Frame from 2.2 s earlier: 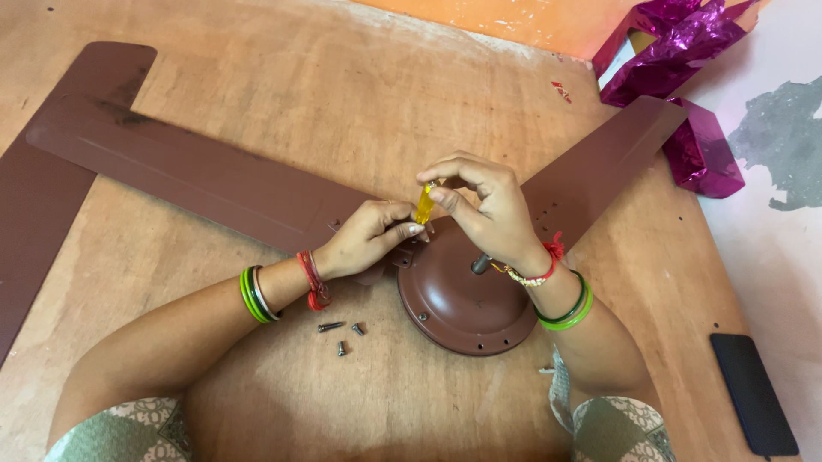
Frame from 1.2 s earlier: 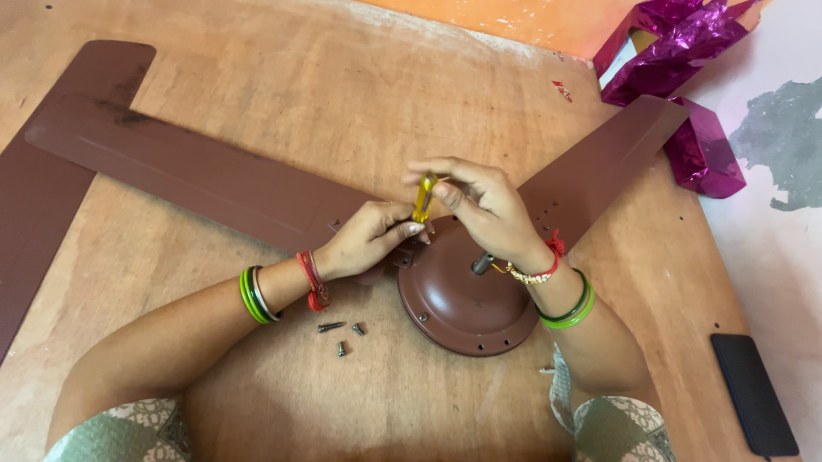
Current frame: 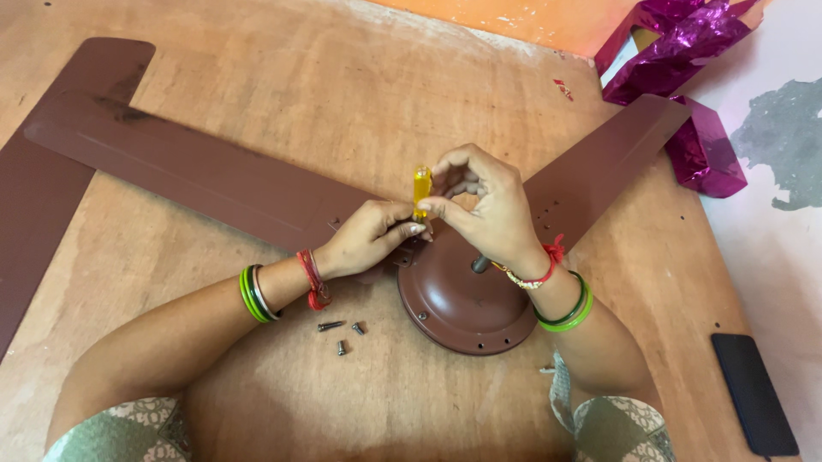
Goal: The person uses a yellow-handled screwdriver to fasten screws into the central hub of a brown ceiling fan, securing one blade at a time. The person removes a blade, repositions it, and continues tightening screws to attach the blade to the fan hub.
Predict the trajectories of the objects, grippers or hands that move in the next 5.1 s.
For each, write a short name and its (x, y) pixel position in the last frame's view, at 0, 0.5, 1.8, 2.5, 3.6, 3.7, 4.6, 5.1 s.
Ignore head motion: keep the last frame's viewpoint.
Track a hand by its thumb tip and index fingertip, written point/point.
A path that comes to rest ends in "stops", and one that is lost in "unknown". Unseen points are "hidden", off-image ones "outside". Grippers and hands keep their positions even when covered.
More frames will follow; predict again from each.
right hand: (426, 202)/(440, 176) (427, 196)/(429, 167) (437, 191)/(419, 182) (436, 188)/(410, 164) (431, 195)/(414, 184) (433, 195)/(415, 180) (438, 189)/(428, 171) (440, 187)/(415, 159)

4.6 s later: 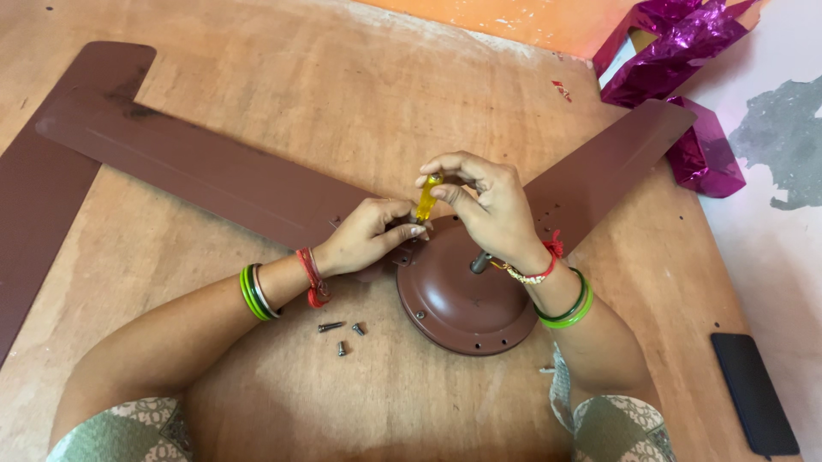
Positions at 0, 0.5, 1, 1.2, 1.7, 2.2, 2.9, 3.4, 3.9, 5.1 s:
right hand: (437, 189)/(427, 172) (439, 188)/(414, 160) (437, 194)/(416, 183) (432, 209)/(436, 197) (421, 201)/(428, 180) (434, 189)/(415, 160) (433, 186)/(414, 167) stops

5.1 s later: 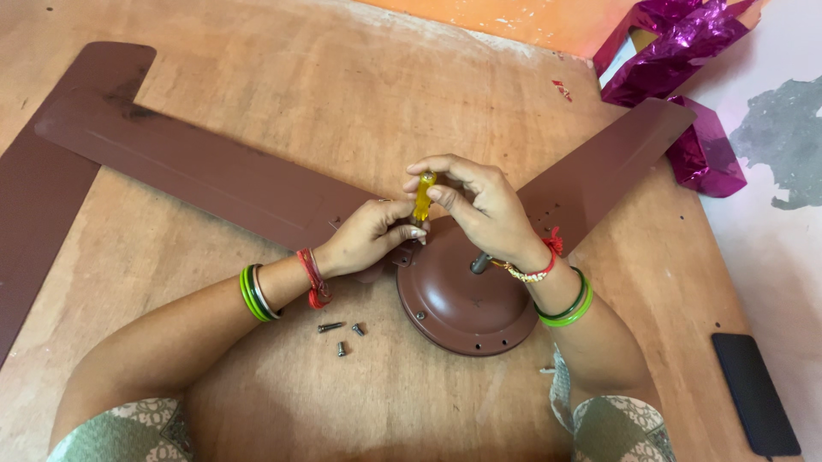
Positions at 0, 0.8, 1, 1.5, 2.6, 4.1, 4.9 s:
right hand: (431, 188)/(413, 170) (432, 197)/(410, 176) (430, 199)/(412, 179) (419, 200)/(415, 179) (436, 193)/(426, 177) (422, 205)/(418, 182) (430, 191)/(422, 167)

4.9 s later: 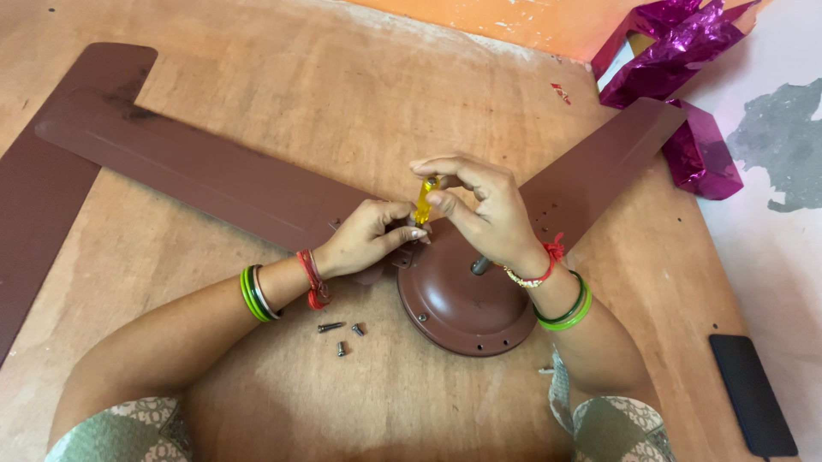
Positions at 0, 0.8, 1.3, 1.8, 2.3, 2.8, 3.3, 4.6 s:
right hand: (431, 194)/(422, 170) (435, 192)/(427, 180) (437, 187)/(431, 178) (440, 190)/(430, 175) (435, 200)/(431, 182) (432, 198)/(435, 185) (436, 197)/(427, 181) (434, 199)/(436, 179)

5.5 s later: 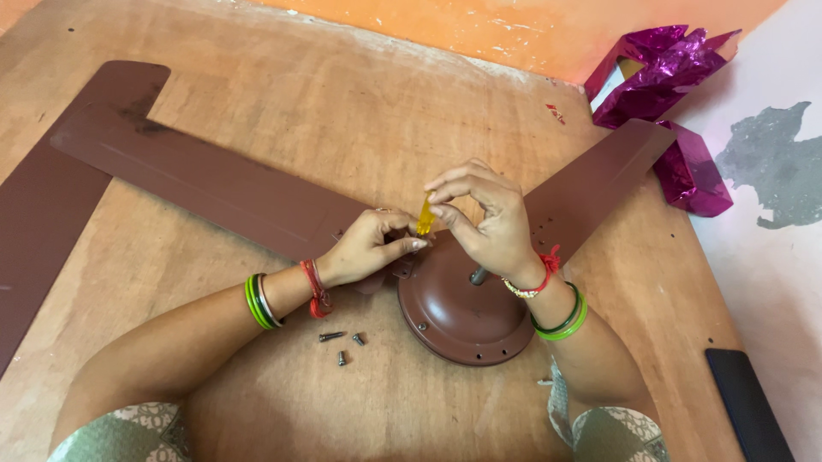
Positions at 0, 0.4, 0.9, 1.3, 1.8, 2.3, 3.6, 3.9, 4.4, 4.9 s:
right hand: (433, 206)/(434, 199) (430, 206)/(432, 200) (437, 204)/(430, 188) (433, 204)/(431, 197) (430, 212)/(435, 198) (431, 203)/(442, 197) (435, 198)/(430, 183) (431, 202)/(429, 192) stops

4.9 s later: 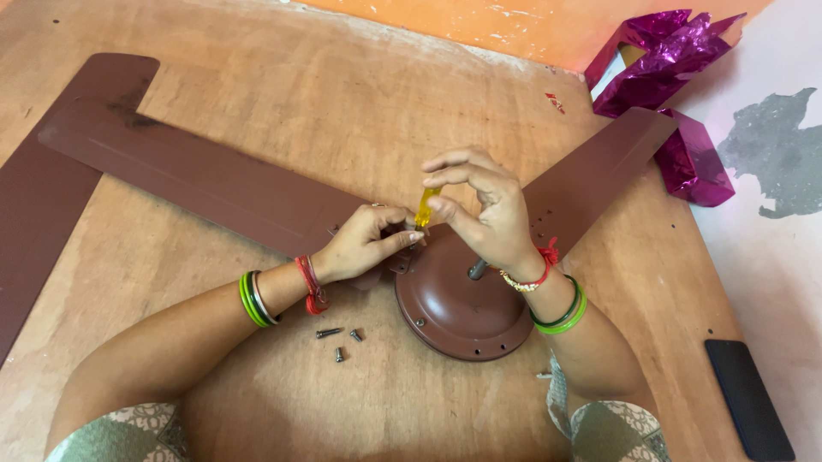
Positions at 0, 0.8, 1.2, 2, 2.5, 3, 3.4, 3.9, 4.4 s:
yellow-handled screwdriver: (426, 208) (425, 211) (425, 210) (428, 212) (429, 211) (430, 201) (439, 190) (450, 189) (448, 195)
left hand: (417, 235)/(422, 237) (417, 237)/(422, 239) (417, 239)/(421, 243) (417, 240)/(422, 239) (418, 240)/(422, 240) (410, 252)/(421, 241) (409, 241)/(417, 227) (403, 241)/(413, 218) (351, 330)/(359, 315)
right hand: (437, 203)/(433, 186) (432, 206)/(430, 184) (431, 204)/(428, 185) (430, 203)/(437, 189) (431, 201)/(437, 186) (438, 191)/(436, 168) (456, 175)/(459, 146) (473, 171)/(486, 135) (465, 177)/(474, 142)

